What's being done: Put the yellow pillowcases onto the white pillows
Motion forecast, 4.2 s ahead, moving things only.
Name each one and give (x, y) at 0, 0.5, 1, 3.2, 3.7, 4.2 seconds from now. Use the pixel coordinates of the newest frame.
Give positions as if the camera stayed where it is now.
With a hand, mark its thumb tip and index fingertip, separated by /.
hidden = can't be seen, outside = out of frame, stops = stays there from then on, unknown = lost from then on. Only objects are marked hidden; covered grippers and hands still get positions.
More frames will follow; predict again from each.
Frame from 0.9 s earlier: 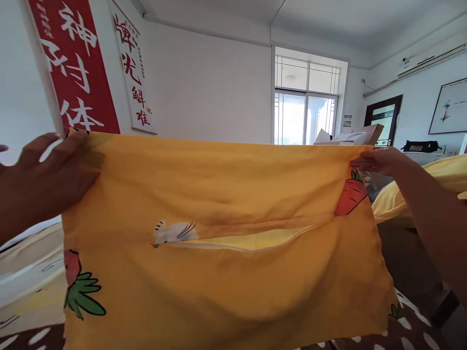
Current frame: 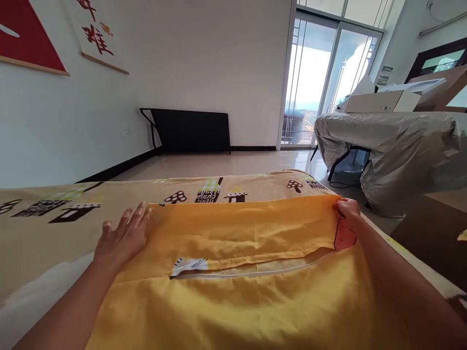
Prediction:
yellow pillowcase with carrot print: (244, 272) (251, 285) (255, 275) (270, 323) outside outside
left hand: (137, 227)/(147, 214) (247, 228)/(248, 217) (141, 238)/(144, 228) unknown

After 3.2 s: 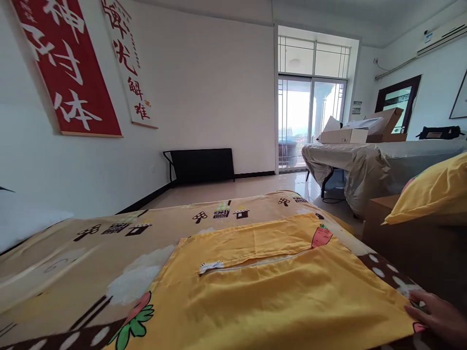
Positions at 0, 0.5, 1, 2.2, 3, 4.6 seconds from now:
yellow pillowcase with carrot print: (263, 275) (264, 282) (259, 284) (259, 280) (261, 278) (267, 286)
right hand: (402, 303)/(414, 312) (264, 304)/(258, 281) (334, 284)/(330, 264) (288, 264)/(282, 260) (295, 251)/(291, 247) (246, 276)/(240, 268)

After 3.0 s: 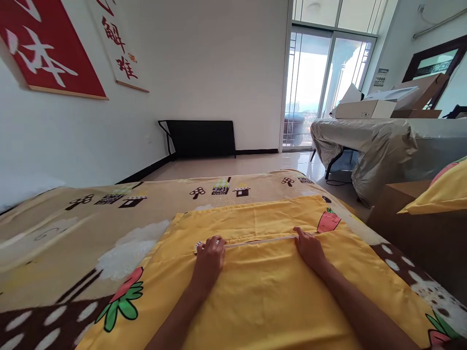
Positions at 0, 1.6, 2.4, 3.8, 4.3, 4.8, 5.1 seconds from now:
yellow pillowcase with carrot print: (259, 262) (265, 273) (261, 280) (254, 265) (258, 259) (258, 256) (254, 258)
left hand: (224, 250)/(230, 245) (258, 273)/(262, 255) (155, 303)/(164, 278) unknown
right hand: (298, 236)/(294, 231) (241, 265)/(235, 254) (337, 256)/(336, 238) (309, 244)/(308, 230) (252, 224)/(250, 215) (313, 212)/(314, 203) (283, 211)/(282, 203)

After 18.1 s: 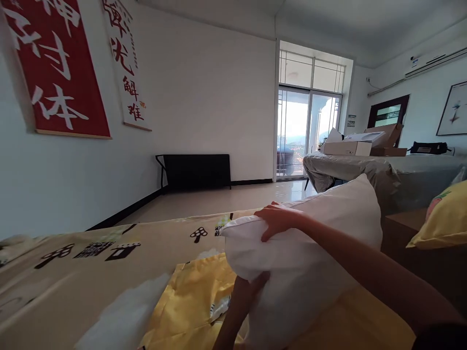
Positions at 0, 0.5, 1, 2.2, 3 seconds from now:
yellow pillowcase with carrot print: (215, 306) hidden hidden (245, 331) (226, 327)
white pillow: (310, 253) (316, 250) (328, 252) (355, 249) hidden
right hand: (262, 246)/(254, 223) (280, 291)/(273, 285) (280, 308)/(266, 292) (288, 243)/(290, 248) unknown

